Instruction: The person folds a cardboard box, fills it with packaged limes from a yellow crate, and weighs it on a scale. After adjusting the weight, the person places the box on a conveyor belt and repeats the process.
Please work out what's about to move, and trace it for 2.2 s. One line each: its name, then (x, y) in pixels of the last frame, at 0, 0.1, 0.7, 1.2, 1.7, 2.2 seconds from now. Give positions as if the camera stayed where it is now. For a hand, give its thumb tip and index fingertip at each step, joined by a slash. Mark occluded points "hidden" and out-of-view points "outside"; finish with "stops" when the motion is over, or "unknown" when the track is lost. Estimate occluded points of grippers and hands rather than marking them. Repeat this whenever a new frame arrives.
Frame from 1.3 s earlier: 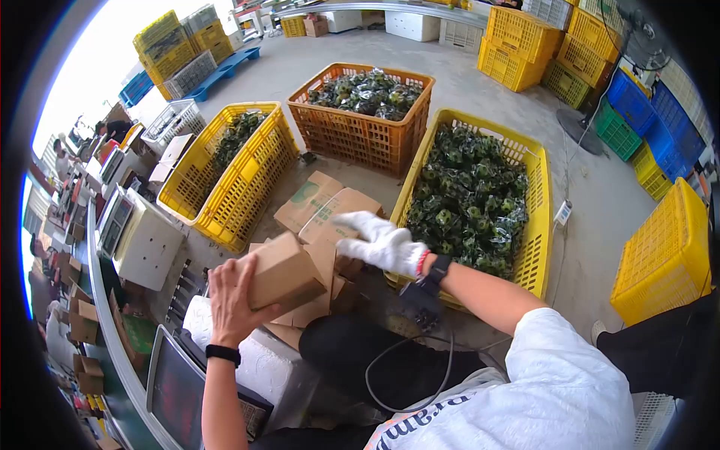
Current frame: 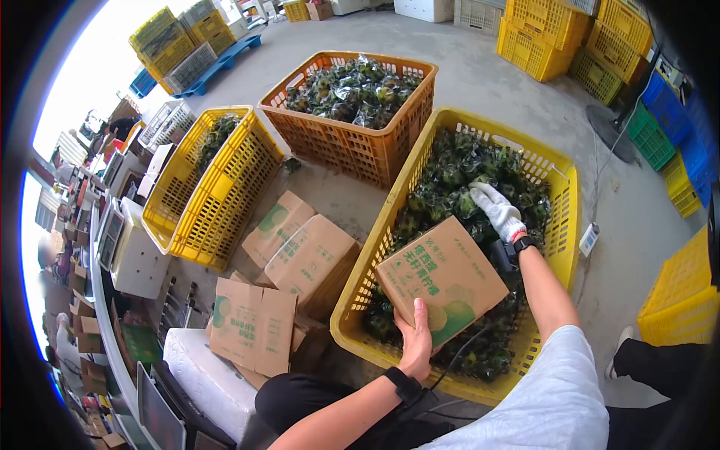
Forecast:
cardboard box with green lime print: (442, 283) (441, 283) (434, 284) (434, 283) (440, 282) (380, 333)
bunch of plastic-wrapped limes: hidden hidden hidden hidden (491, 232) (228, 400)
left hand: (415, 299)/(398, 300) (414, 298)/(401, 303) (399, 303)/(406, 308) (398, 302)/(407, 309) (396, 306)/(423, 308) (316, 368)/(380, 354)
right hand: (473, 196)/(473, 185) (472, 198)/(470, 185) (463, 223)/(456, 232) (433, 221)/(441, 213) (491, 235)/(484, 225) outside/(281, 437)

